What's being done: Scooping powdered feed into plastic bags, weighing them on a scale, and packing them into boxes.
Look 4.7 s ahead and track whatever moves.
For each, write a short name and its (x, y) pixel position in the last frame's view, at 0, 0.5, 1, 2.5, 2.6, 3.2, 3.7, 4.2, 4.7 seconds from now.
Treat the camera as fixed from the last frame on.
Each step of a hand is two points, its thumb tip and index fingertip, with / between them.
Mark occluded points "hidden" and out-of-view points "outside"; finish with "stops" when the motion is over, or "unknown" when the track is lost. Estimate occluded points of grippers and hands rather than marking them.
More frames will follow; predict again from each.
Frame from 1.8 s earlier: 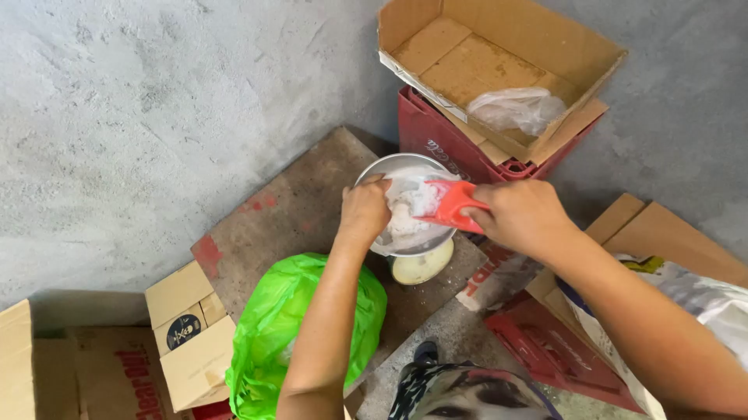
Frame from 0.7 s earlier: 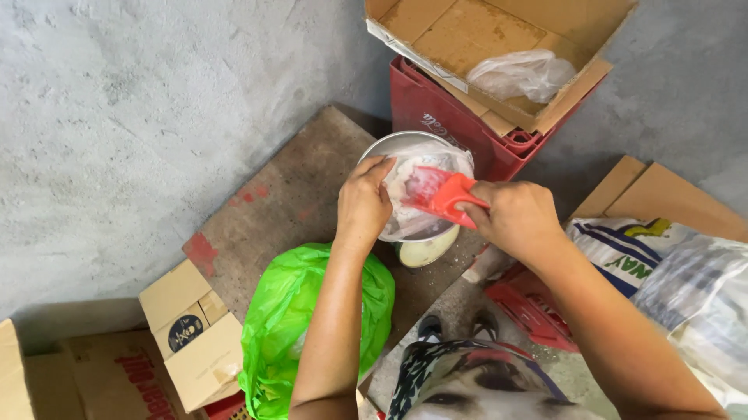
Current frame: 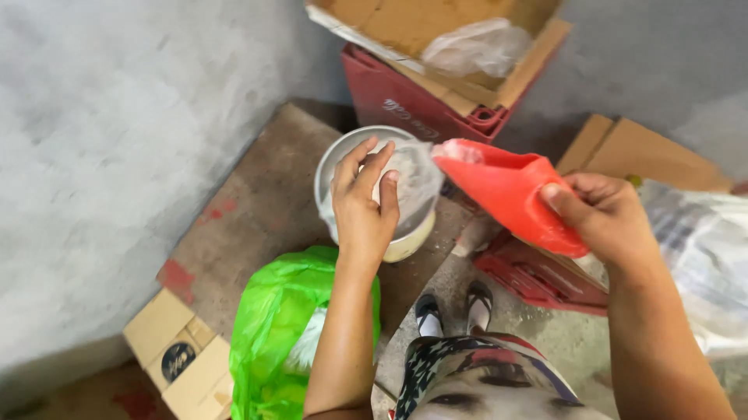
red plastic scoop: (514, 192) outside (684, 284) (647, 299) (659, 291) outside (693, 274) (675, 298) (662, 280)
left hand: (389, 174)/(389, 146) (577, 218)/(589, 190) (684, 280)/(666, 216) (652, 259)/(647, 225) (654, 259)/(648, 225) (649, 257)/(639, 221) (644, 259)/(633, 224) (641, 259)/(629, 228) (645, 255)/(633, 224)
right hand: (548, 191)/(543, 200) outside (702, 289)/(707, 298) (669, 290)/(663, 290) (683, 283)/(677, 281) (719, 305)/(716, 305) (706, 275)/(717, 277) (685, 300)/(694, 303) (673, 280)/(678, 283)

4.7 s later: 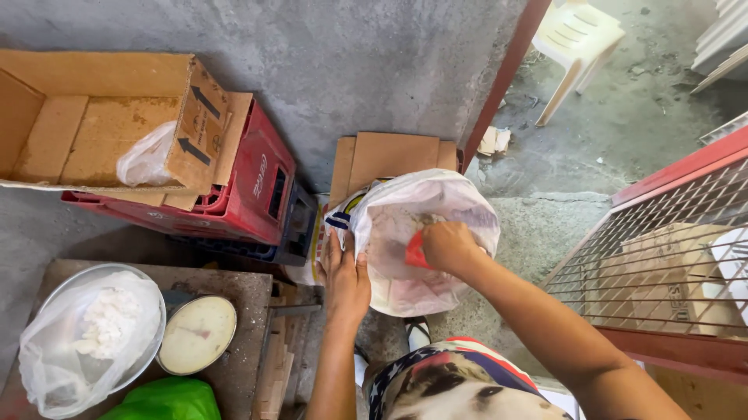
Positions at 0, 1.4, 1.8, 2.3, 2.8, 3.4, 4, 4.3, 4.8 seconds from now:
red plastic scoop: (418, 251) (405, 244) (420, 265) (423, 253) (408, 246) (411, 253) (428, 267) (444, 277) (347, 299)
left hand: (363, 256)/(348, 234) (359, 252)/(347, 232) (367, 254)/(352, 234) (371, 262)/(354, 240) (370, 262)/(352, 241) (370, 263)/(351, 240) (369, 269)/(347, 245) (323, 285)/(308, 263) (171, 382)/(146, 367)
right hand: (423, 248)/(432, 246) (418, 257)/(427, 251) (433, 269)/(445, 261) (426, 258)/(443, 254) (417, 253)/(431, 246) (419, 260)/(435, 257) (448, 272)/(458, 264) (477, 281)/(479, 275) (375, 291)/(379, 283)

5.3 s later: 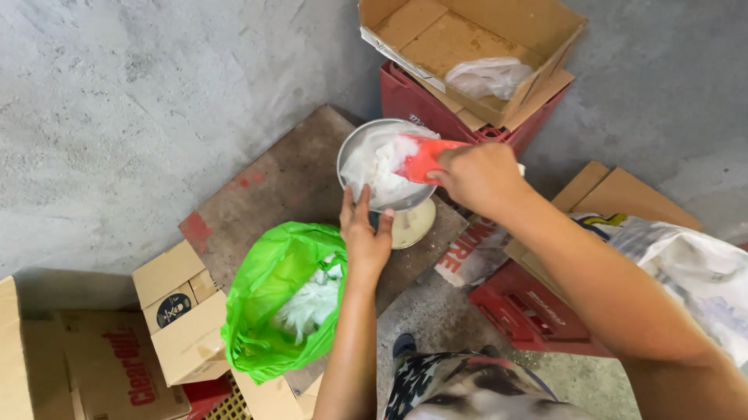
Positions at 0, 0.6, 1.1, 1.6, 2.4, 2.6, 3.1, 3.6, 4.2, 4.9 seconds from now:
red plastic scoop: (428, 160) (475, 203) (691, 297) outside (655, 325) (617, 301) (624, 293) (639, 296) (630, 288) (626, 297)
left hand: (389, 212)/(366, 187) (416, 231)/(390, 194) (588, 295)/(575, 248) (636, 311)/(608, 271) (615, 296)/(598, 254) (618, 301)/(600, 257) (614, 289)/(600, 248) (618, 294)/(606, 249) (610, 296)/(598, 251) (606, 300)/(595, 253)
right hand: (435, 177)/(454, 170) (501, 210)/(508, 212) (735, 318)/(730, 326) outside (665, 328)/(673, 330) (631, 313)/(642, 318) (639, 304)/(654, 309) (650, 312)/(667, 318) (648, 300)/(660, 304) (635, 303)/(646, 309)

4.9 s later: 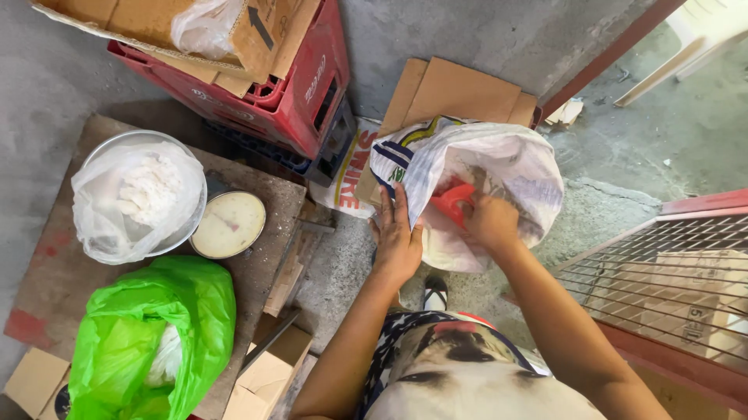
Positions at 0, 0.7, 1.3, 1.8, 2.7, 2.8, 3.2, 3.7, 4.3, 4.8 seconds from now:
red plastic scoop: (453, 202) (516, 226) (469, 244) (221, 230) (166, 210) (203, 210) (412, 221) (512, 232) (454, 227) (454, 227)
left hand: (422, 224)/(395, 185) (432, 229)/(407, 197) (345, 292)/(323, 267) (141, 300)/(86, 295) (132, 304)/(77, 287) (177, 303)/(121, 284) (361, 297)/(322, 266) (458, 296)/(428, 265) (373, 335)/(330, 315) (208, 322)/(156, 309)
right hand: (460, 206)/(474, 205) (540, 242)/(549, 237) (498, 264)/(506, 250) (219, 249)/(239, 227) (160, 237)/(190, 223) (205, 236)/(226, 225) (436, 251)/(447, 243) (531, 244)/(547, 230) (428, 276)/(423, 263) (272, 260)/(256, 250)

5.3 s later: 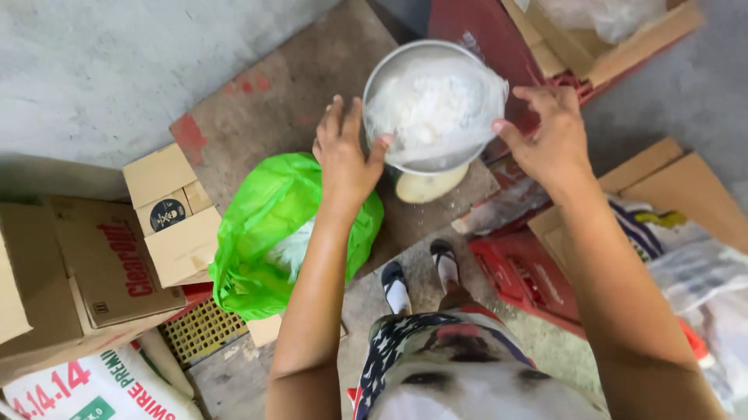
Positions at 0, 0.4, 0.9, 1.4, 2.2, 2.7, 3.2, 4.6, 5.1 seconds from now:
clear plastic bag of white powder: (432, 108) (432, 124) (435, 128) (432, 114) (440, 95) (438, 111) (473, 82) (447, 127) (443, 138)
left hand: (385, 140)/(357, 101) (388, 126)/(379, 114) (389, 138)/(384, 118) (374, 106)/(375, 114) (447, 127)/(361, 52) (454, 106)/(449, 97) (479, 75)/(500, 63) (462, 116)/(456, 113) (453, 110)/(451, 117)
right hand: (501, 125)/(519, 89) (494, 81)/(498, 77) (518, 56)/(521, 42) (529, 44)/(533, 10) (449, 22)/outside (564, 23)/(557, 4) (443, 166)/(436, 149) (474, 117)/(479, 107) (472, 130)/(473, 110)

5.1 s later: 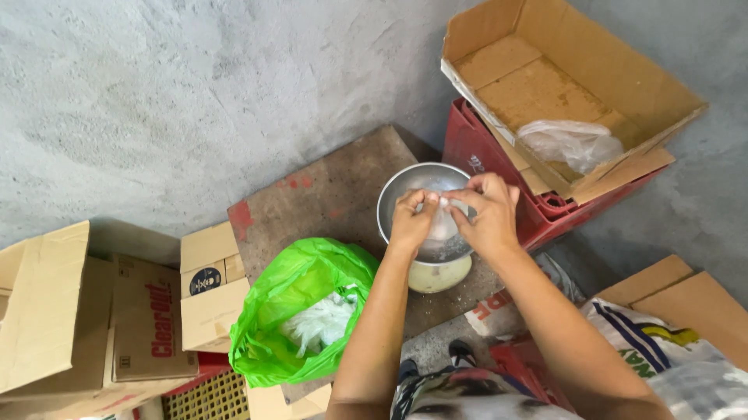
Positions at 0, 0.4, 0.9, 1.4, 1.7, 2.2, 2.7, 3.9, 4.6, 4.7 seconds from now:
clear plastic bag of white powder: (441, 219) (448, 221) (446, 226) (373, 249) (271, 359) outside outside outside hidden hidden
left hand: (436, 196)/(436, 202) (445, 225)/(432, 217) (433, 233)/(424, 230) (352, 260)/(338, 260) (242, 378)/(225, 383) outside outside outside (6, 390)/outside (31, 390)/(24, 377)
right hand: (447, 212)/(447, 197) (453, 204)/(458, 196) (461, 229)/(457, 202) (398, 232)/(392, 229) (301, 324)/(296, 318) (160, 419)/(152, 411) outside outside (40, 381)/(27, 372) (67, 387)/(56, 373)

